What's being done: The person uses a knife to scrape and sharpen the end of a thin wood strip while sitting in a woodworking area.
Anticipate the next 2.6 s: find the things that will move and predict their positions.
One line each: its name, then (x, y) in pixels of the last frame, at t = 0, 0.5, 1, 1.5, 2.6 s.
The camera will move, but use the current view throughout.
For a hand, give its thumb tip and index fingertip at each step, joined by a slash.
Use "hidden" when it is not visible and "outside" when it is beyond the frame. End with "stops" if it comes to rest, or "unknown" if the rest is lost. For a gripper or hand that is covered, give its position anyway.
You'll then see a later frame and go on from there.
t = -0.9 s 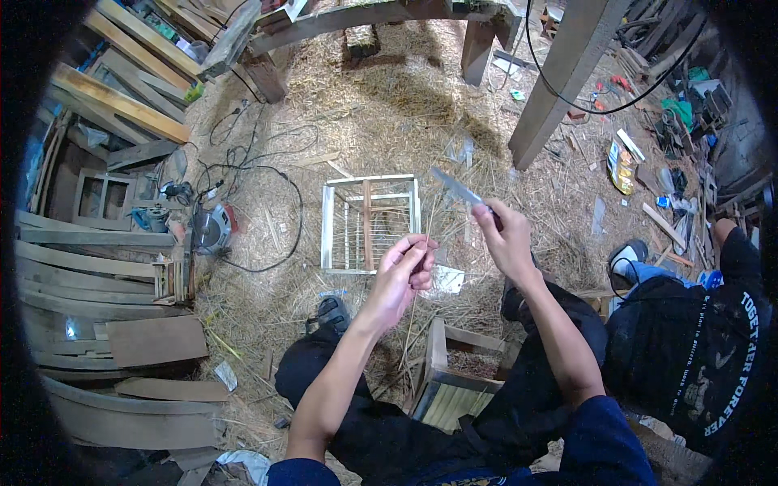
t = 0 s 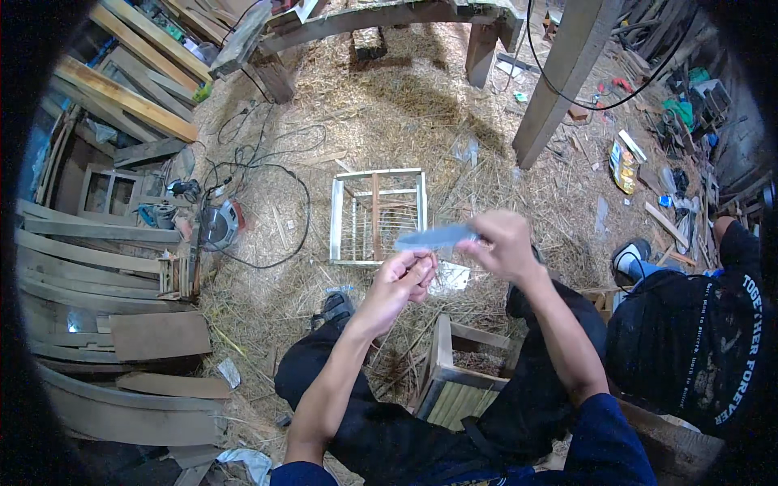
knife with steel blade: (447, 236) (443, 230) (434, 255) (450, 236) (451, 197)
thin wood strip: (425, 289) (418, 282) (425, 288) (418, 280) (405, 267)
left hand: (429, 261)/(434, 263) (429, 261)/(436, 257) (433, 261)/(442, 248) (422, 248)/(427, 238) (417, 253)/(424, 254)
right hand: (454, 250)/(469, 235) (450, 249)/(467, 238) (445, 266)/(465, 247) (460, 249)/(479, 231) (441, 227)/(441, 219)

